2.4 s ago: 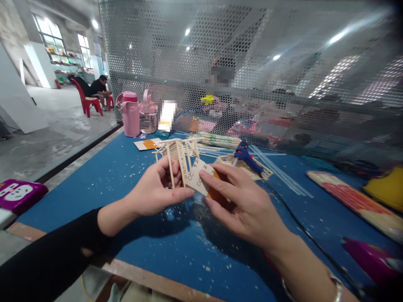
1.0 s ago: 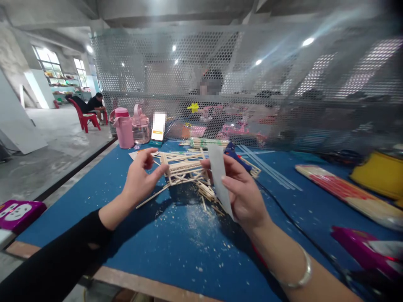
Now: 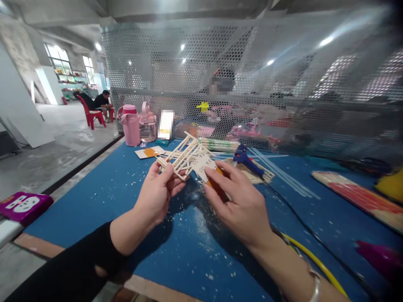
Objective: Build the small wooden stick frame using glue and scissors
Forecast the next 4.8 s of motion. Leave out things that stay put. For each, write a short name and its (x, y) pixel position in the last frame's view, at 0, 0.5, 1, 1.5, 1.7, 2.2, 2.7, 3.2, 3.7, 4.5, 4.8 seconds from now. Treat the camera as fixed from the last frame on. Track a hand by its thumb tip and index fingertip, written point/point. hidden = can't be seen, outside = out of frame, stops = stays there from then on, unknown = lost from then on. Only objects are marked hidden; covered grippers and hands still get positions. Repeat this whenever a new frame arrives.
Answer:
small wooden stick frame: (184, 157) (186, 156) (185, 155) (185, 154) (187, 158) (186, 162) (185, 157) (187, 156) (194, 168) (193, 164) (194, 163)
white and orange card: (208, 170) (199, 174) (195, 180) (191, 185) (195, 167) (204, 158) (201, 169) (194, 181) (221, 179) (200, 181) (198, 187)
left hand: (172, 162)/(172, 159) (175, 165)/(174, 160) (176, 165)/(174, 161) (168, 162)/(173, 160) (164, 162)/(180, 158) (164, 162)/(182, 164) (180, 169)/(174, 163) (178, 165)/(174, 160) (179, 166)/(172, 162) (182, 168)/(186, 167) (181, 169)/(186, 167)
right hand: (206, 185)/(201, 170) (196, 190)/(188, 180) (199, 191)/(190, 182) (195, 194)/(187, 185) (195, 185)/(188, 175) (202, 173)/(199, 162) (200, 181)/(198, 166) (196, 193)/(190, 173) (214, 179)/(216, 158) (198, 194)/(192, 180) (198, 196)/(190, 182)

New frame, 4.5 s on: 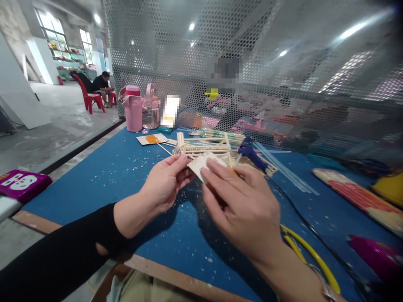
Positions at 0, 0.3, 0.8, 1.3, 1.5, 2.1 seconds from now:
small wooden stick frame: (201, 151) (202, 150) (202, 151) (203, 151) (201, 153) (202, 160)
white and orange card: (209, 169) (206, 175) (201, 185) (200, 182) (190, 194) (213, 218)
right hand: (205, 182)/(200, 167) (204, 184)/(198, 169) (204, 194)/(192, 180) (203, 189)/(195, 176) (198, 205)/(189, 195) (223, 185)/(222, 190)

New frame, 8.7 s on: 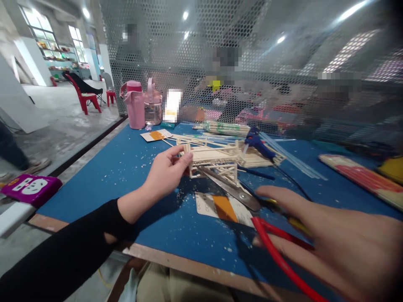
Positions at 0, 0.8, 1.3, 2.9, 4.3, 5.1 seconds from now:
small wooden stick frame: (213, 161) (205, 153) (197, 148) stops
scissors with red and yellow handles: hidden (252, 202) (237, 194) (237, 188) (252, 186) (245, 184)
left hand: (193, 152)/(198, 152) (195, 154)/(194, 156) (185, 149)/(185, 147) (184, 149)/(185, 149) (185, 148)/(186, 147) (186, 152)/(186, 148)

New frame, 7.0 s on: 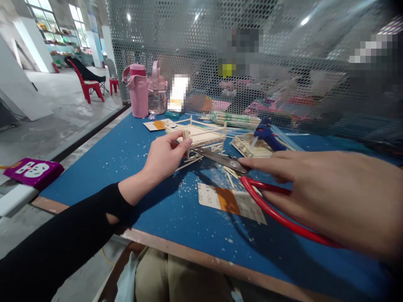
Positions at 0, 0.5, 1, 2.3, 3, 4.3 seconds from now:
small wooden stick frame: (203, 140) (203, 140) (200, 138) (229, 122) (215, 140) (215, 132)
scissors with red and yellow handles: (246, 174) (238, 171) hidden (270, 134) (262, 137) (289, 154)
left hand: (190, 140)/(193, 137) (189, 141)/(192, 139) (186, 138)/(189, 137) (211, 129)/(208, 130) (210, 136)/(206, 143) (200, 125)/(201, 136)

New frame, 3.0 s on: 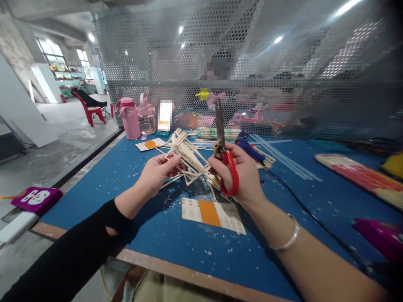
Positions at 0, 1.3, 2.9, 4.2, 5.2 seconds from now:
scissors with red and yellow handles: (224, 154) (239, 168) hidden (243, 192) hidden
left hand: (183, 155)/(181, 161) (174, 147)/(176, 156) (185, 164)/(184, 161) (183, 165)/(183, 163) (181, 161)/(181, 158)
right hand: (206, 159)/(214, 148) (221, 175)/(223, 164) unknown

